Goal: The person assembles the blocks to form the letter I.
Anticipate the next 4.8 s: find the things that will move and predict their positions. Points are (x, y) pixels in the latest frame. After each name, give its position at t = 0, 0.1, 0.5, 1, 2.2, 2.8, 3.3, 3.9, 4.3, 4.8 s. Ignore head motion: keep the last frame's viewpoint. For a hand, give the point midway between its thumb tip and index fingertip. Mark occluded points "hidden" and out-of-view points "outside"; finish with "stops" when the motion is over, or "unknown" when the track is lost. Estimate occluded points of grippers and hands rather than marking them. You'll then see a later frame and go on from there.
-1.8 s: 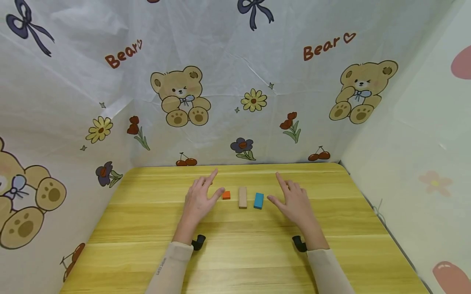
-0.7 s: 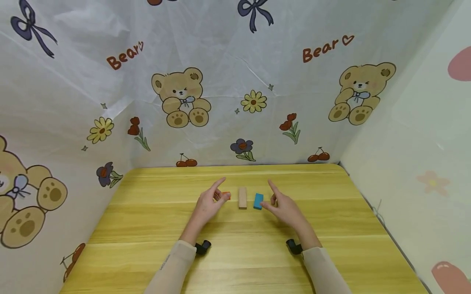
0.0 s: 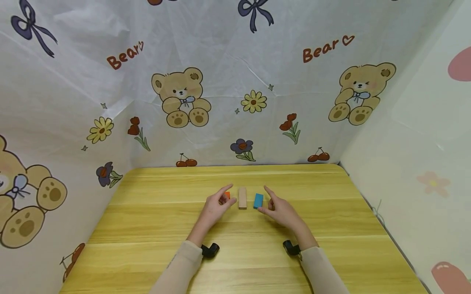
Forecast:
left hand: (237, 192) (237, 193) (240, 196) (242, 196) (245, 198) (245, 201) stops
right hand: (264, 198) (264, 199) (263, 200) (263, 201) (264, 203) (264, 202) (264, 202) (262, 202) (260, 203) (256, 207)

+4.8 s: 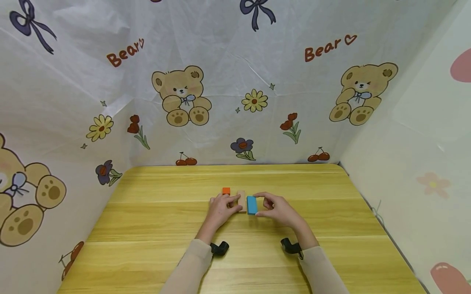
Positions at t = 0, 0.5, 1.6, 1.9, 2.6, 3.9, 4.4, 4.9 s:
blue rectangular block: (252, 205) (248, 210) (246, 217) (245, 219) (245, 221) (244, 222) (244, 226) (244, 228)
left hand: (245, 202) (245, 202) (244, 201) (244, 202) (244, 202) (246, 206) (246, 209) (247, 211)
right hand: (257, 206) (253, 211) (250, 219) (250, 220) (249, 223) (250, 223) (247, 215) (246, 217)

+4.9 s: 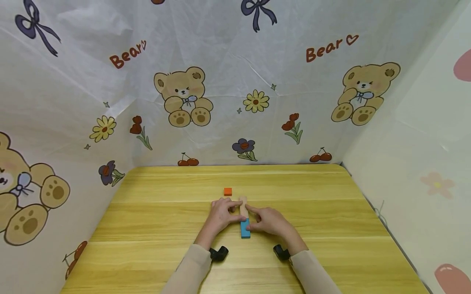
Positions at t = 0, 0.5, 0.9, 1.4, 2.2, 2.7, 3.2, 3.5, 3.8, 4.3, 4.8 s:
orange square block: (228, 192) (228, 192) (228, 192) (228, 192) (228, 191) (228, 191) (227, 190) (229, 187) (230, 187) (236, 189) (240, 191)
left hand: (248, 211) (245, 205) (239, 198) (231, 193) (230, 191) (229, 191) (229, 189) (230, 187) (231, 187) (237, 189) (241, 191)

